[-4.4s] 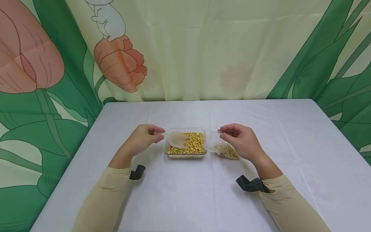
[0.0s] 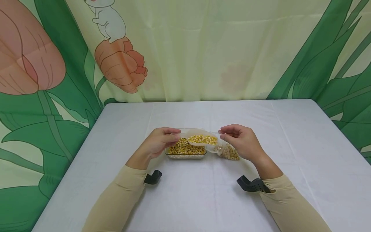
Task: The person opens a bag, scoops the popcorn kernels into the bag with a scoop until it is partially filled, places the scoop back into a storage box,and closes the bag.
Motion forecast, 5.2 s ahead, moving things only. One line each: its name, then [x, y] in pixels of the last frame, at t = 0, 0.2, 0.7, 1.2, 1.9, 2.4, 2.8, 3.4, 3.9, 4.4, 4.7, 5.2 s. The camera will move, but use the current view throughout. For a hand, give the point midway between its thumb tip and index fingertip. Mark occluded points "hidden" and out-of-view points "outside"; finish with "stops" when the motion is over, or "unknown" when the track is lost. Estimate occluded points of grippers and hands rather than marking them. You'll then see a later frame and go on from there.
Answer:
translucent plastic scoop: [198, 137] [200, 137] [203, 138] [205, 140] [205, 141] [200, 140] [198, 137] [187, 137] [177, 135] [169, 135] [166, 139] [167, 142]
left hand: [182, 135] [184, 135] [190, 136] [194, 137] [195, 136] [189, 136] [185, 135] [172, 133] [162, 131] [153, 130] [152, 132] [155, 134]

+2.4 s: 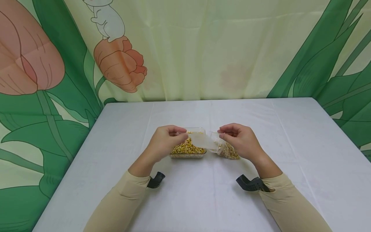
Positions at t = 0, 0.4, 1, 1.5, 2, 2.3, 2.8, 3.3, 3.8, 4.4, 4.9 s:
translucent plastic scoop: [200, 139] [197, 137] [186, 136] [177, 135] [169, 135] [166, 139] [166, 141] [173, 143] stops
left hand: [189, 136] [184, 135] [171, 133] [161, 131] [153, 130] [152, 132] [155, 133] [162, 137] stops
right hand: [222, 134] [222, 134] [222, 134] [223, 134] [224, 133] [224, 133] [223, 133] [224, 133] [223, 134] [219, 136] [216, 145]

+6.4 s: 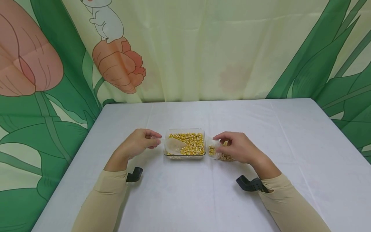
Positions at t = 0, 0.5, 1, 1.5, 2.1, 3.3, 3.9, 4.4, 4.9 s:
translucent plastic scoop: [172, 145] [172, 145] [173, 146] [173, 146] [175, 146] [180, 138] [186, 139] [196, 139] [200, 138]
left hand: [162, 140] [162, 141] [162, 142] [162, 143] [164, 144] [164, 138] [170, 138] [179, 137] [185, 135]
right hand: [217, 145] [220, 142] [220, 142] [219, 142] [219, 143] [220, 143] [220, 141] [221, 140] [221, 137]

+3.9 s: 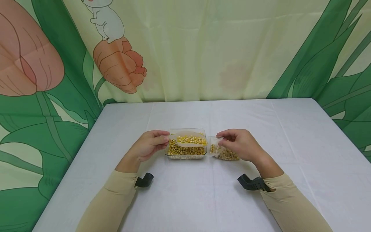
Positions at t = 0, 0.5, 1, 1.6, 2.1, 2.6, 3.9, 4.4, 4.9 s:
translucent plastic scoop: [187, 139] [197, 139] [200, 137] [204, 137] [204, 137] [202, 135] [186, 136] [176, 136] [171, 137]
left hand: [171, 137] [180, 136] [186, 135] [193, 134] [193, 133] [191, 131] [169, 133] [160, 130] [157, 131]

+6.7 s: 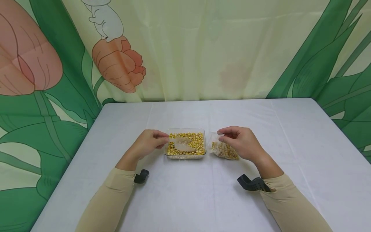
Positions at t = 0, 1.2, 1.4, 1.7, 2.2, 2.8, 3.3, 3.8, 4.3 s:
translucent plastic scoop: [180, 143] [182, 142] [182, 141] [182, 140] [181, 139] [181, 137] [181, 136] [190, 135] [196, 136]
left hand: [171, 140] [169, 139] [169, 139] [168, 138] [165, 137] [163, 136] [164, 136] [172, 134] [178, 133]

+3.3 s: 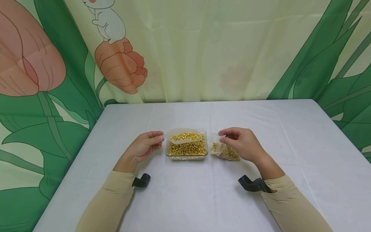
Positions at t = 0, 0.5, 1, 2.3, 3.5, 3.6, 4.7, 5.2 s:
translucent plastic scoop: [182, 137] [191, 136] [197, 137] [206, 140] [202, 138] [202, 138] [193, 138] [181, 143]
left hand: [165, 136] [173, 135] [179, 134] [194, 137] [191, 133] [190, 134] [177, 136] [166, 135]

